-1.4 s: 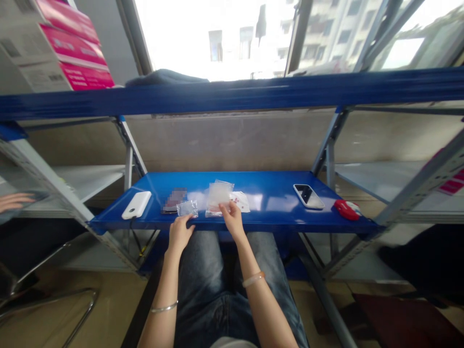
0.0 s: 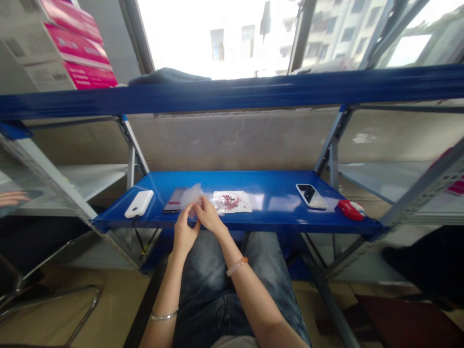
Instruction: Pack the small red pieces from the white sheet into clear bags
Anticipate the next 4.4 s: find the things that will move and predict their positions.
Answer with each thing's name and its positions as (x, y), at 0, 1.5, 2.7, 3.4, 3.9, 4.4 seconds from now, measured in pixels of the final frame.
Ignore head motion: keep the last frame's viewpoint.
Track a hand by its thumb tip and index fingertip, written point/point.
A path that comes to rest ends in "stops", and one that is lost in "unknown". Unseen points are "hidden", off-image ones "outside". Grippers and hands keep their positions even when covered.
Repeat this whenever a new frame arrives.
stack of clear plastic bags: (191, 198) (193, 202) (183, 211) (191, 212) (190, 209) (187, 209)
left hand: (198, 218)/(193, 204) (189, 211)/(177, 205) (179, 222)/(166, 222) (188, 224)/(179, 225) (182, 221)/(181, 224) (181, 220)/(182, 221)
right hand: (196, 205)/(194, 205) (222, 213)/(223, 208) (209, 212)/(208, 213) (202, 221)/(198, 220) (198, 231)/(193, 223) (193, 223)/(185, 220)

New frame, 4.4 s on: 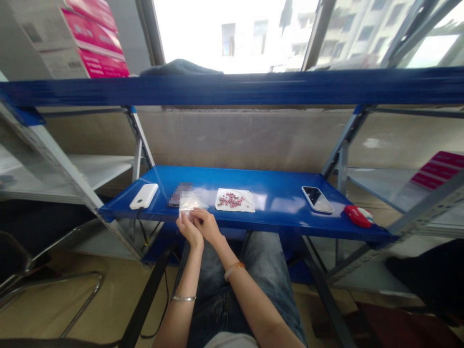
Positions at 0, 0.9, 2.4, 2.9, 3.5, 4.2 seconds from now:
stack of clear plastic bags: (191, 203) (194, 199) (191, 201) (189, 205) (195, 209) (201, 215)
left hand: (185, 214)/(186, 215) (199, 206)/(193, 199) (198, 206)/(189, 202) (196, 205)/(192, 201) (184, 199)/(190, 202) (189, 202)/(196, 215)
right hand: (196, 218)/(188, 214) (196, 189)/(202, 184) (193, 188)/(193, 191) (191, 189)/(191, 191) (205, 189)/(206, 200) (212, 198)/(210, 208)

